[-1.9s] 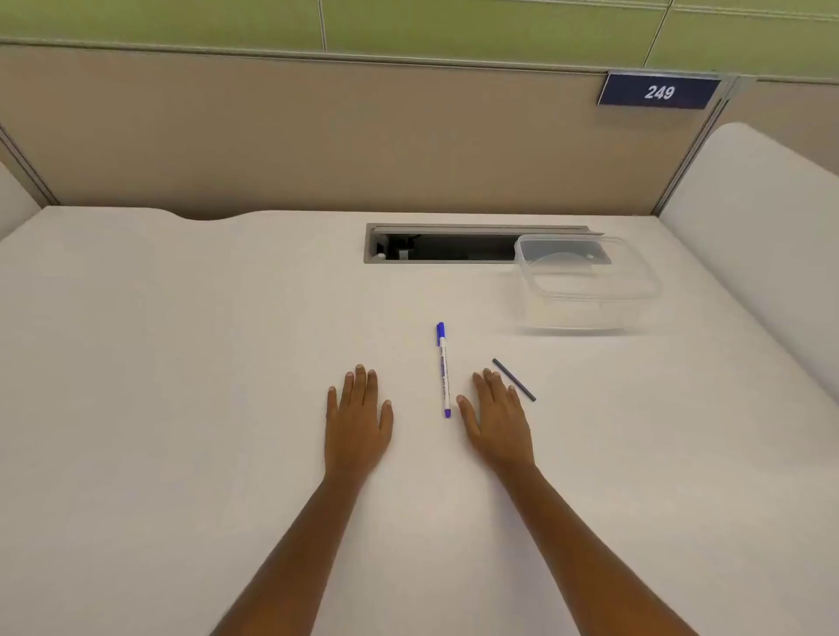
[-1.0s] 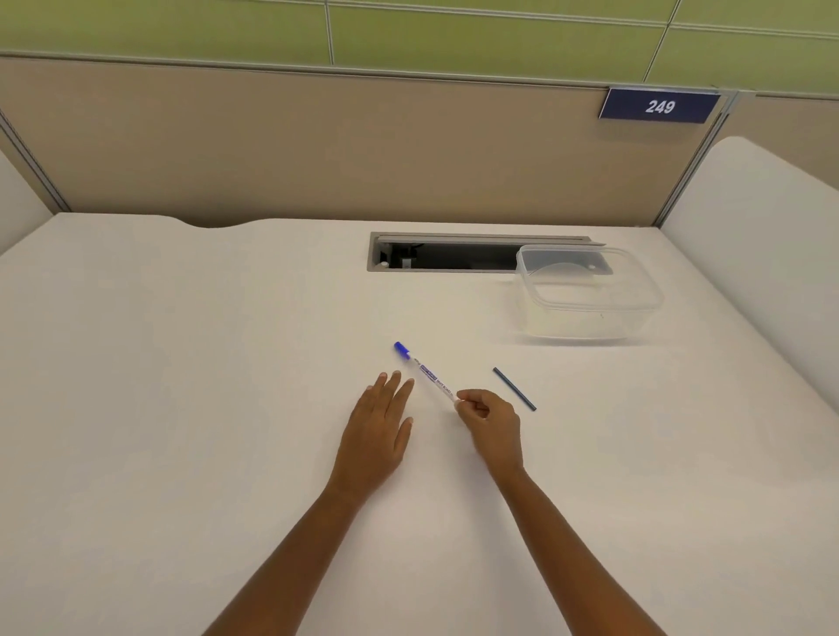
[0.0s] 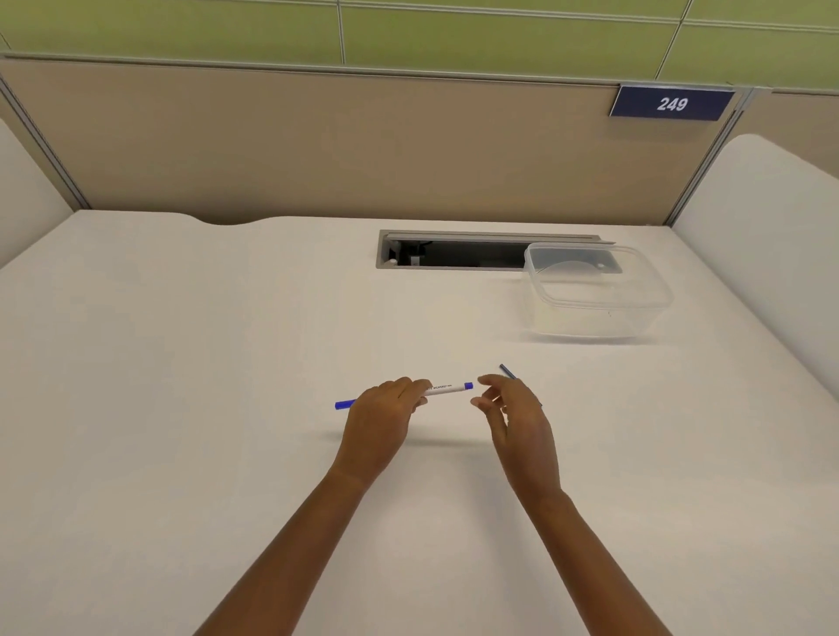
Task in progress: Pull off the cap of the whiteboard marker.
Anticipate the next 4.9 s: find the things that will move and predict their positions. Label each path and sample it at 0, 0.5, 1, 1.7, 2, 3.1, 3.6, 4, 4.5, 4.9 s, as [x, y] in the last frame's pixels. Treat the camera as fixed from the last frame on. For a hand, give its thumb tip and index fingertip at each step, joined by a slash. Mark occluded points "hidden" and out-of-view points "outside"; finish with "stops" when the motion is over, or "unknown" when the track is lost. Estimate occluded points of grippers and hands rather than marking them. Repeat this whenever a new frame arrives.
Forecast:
white whiteboard marker with blue cap: [404, 395] [409, 389] [407, 394] [407, 396] [403, 401] [400, 412] [399, 409] [400, 416] [400, 410] [403, 408]
small blue marker end cap: [468, 386] hidden hidden [471, 403] hidden hidden [467, 423] stops
left hand: [411, 406]/[424, 395] [418, 403]/[428, 396] [411, 404]/[422, 402] [418, 408]/[424, 404] [411, 412]/[421, 406] [405, 409]/[418, 413] [405, 410]/[417, 414] [405, 415]/[417, 419] [407, 401]/[417, 409] [413, 401]/[420, 406]
right hand: [478, 398]/[475, 382] [480, 392]/[479, 395] [477, 408]/[472, 422] [473, 406]/[473, 406] [470, 410]/[463, 424] [467, 425]/[460, 442] [466, 411]/[455, 435] [465, 423]/[470, 437] [466, 407]/[463, 439] [462, 417]/[468, 431]

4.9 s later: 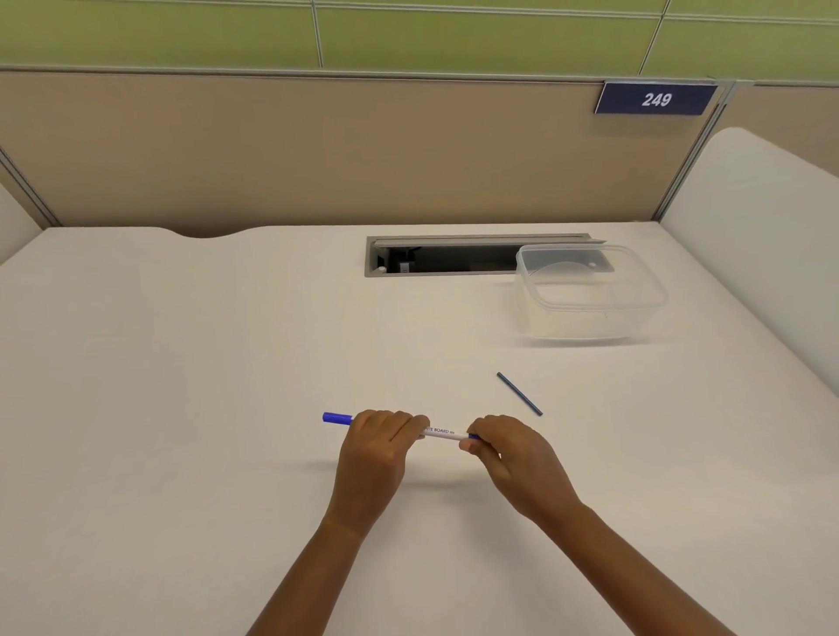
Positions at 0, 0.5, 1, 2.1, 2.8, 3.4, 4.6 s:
white whiteboard marker with blue cap: [400, 428] [403, 424] [396, 417] [402, 411] stops
small blue marker end cap: [473, 437] [476, 434] hidden hidden [475, 416] [485, 417] [480, 412]
left hand: [411, 421]/[418, 425] [412, 425]/[421, 423] [407, 411]/[415, 413] [411, 414]/[421, 413] [406, 409]/[417, 410] stops
right hand: [463, 435]/[470, 449] [473, 417]/[477, 464] [467, 420]/[464, 439] [469, 411]/[483, 450] [470, 423]/[474, 426] [480, 402]/[503, 437] [472, 418]/[473, 421]

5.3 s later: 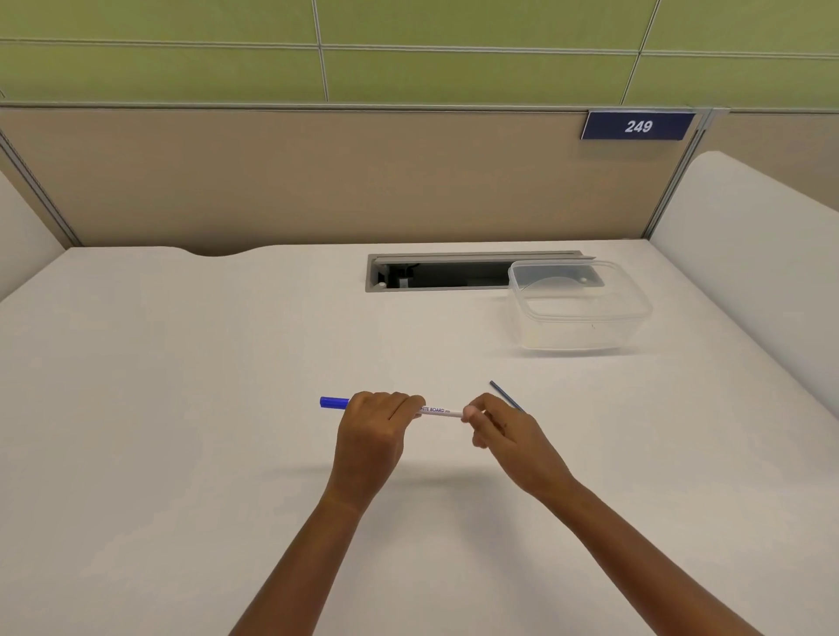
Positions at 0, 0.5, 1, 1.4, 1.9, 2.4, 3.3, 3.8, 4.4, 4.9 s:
right hand: [465, 408]/[463, 432] [467, 402]/[484, 444] [464, 415]/[462, 421] [470, 397]/[485, 440] [466, 415]/[465, 425] [476, 395]/[471, 438] [473, 412]/[467, 427] [470, 406]/[472, 423] [471, 406]/[485, 434] [471, 418]/[465, 426]

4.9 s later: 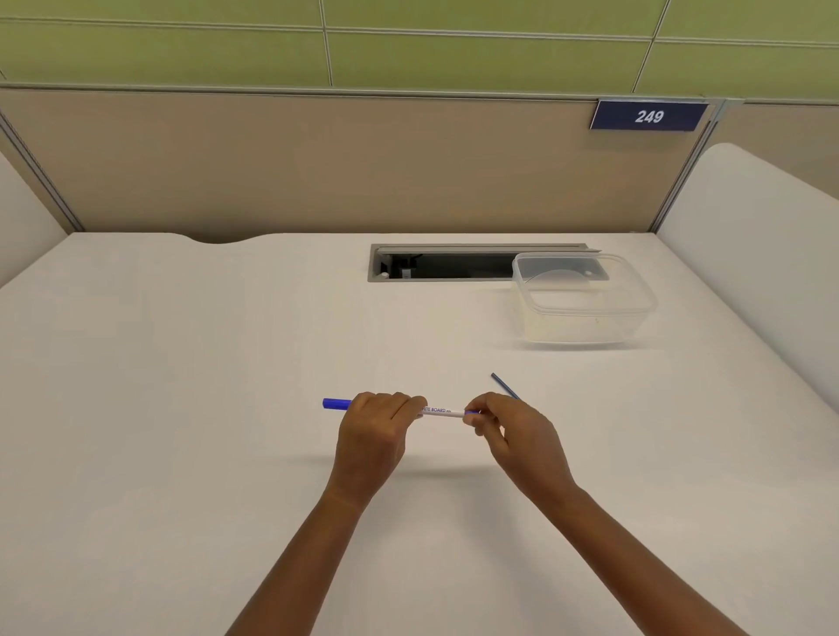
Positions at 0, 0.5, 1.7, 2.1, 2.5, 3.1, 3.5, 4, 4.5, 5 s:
right hand: [471, 410]/[466, 418] [466, 400]/[465, 417] [477, 403]/[473, 408] [475, 391]/[476, 430] [470, 405]/[468, 411] [465, 403]/[465, 414] [473, 392]/[476, 426] [465, 412]/[465, 415] [473, 392]/[476, 434] [468, 414]/[468, 424]

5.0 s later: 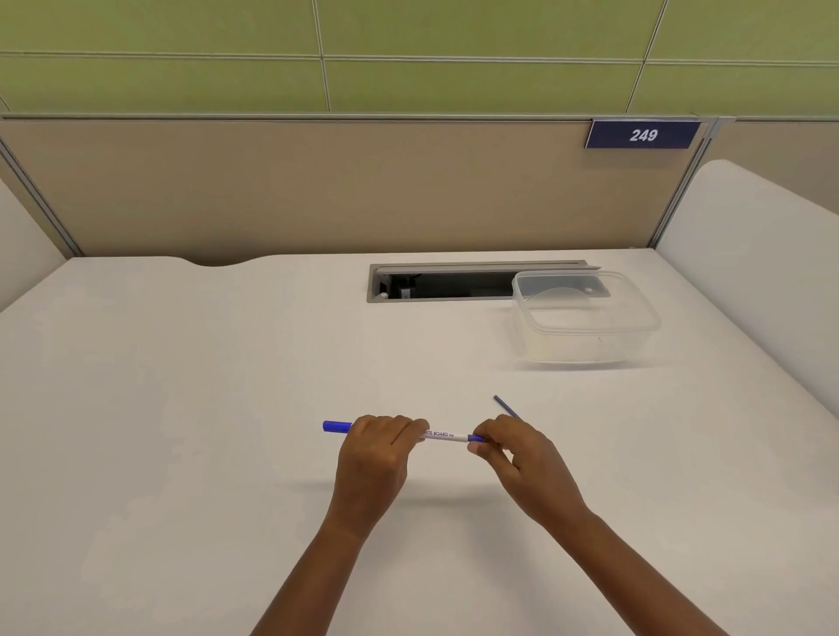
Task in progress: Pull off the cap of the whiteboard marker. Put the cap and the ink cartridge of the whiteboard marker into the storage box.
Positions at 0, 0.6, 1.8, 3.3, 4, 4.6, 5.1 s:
white whiteboard marker with blue cap: [399, 433] [396, 432] [399, 435] [386, 440] [415, 449] [487, 384] [463, 396]
small blue marker end cap: [476, 438] [473, 440] hidden [496, 434] [481, 430] stops
left hand: [408, 423]/[418, 431] [407, 434]/[418, 433] [411, 426]/[422, 433] [405, 424]/[411, 440] [410, 479]/[439, 460] [387, 429]/[381, 444] [392, 458]/[377, 424]
right hand: [471, 442]/[472, 453] [465, 445]/[468, 451] [470, 438]/[468, 456] [497, 435]/[509, 445] [439, 460]/[441, 474] [453, 419]/[460, 417] [441, 414]/[439, 418]

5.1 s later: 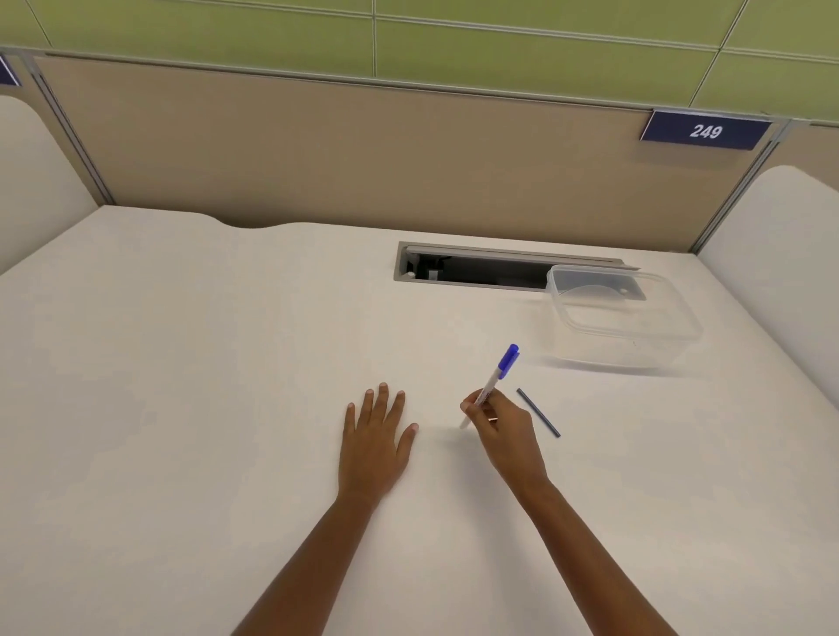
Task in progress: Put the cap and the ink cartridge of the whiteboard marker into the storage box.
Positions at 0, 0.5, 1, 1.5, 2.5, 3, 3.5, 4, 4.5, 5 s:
white whiteboard marker with blue cap: [490, 386] [502, 399] [487, 402] [535, 409] [515, 390] [525, 372] [525, 377] [505, 357] [481, 404] [481, 397]
thin dark blue ink cartridge: hidden hidden hidden hidden hidden hidden [457, 429] [440, 441] stops
left hand: [410, 439]/[397, 404] [407, 416]/[392, 380] stops
right hand: [466, 402]/[464, 405] [474, 405]/[474, 406] [465, 418]/[462, 418] [503, 407]/[512, 401] [483, 392]/[476, 398] [487, 380]/[486, 380] [490, 398]/[487, 396] [490, 383]/[491, 384] [482, 437]/[488, 435] [456, 429]/[450, 416]

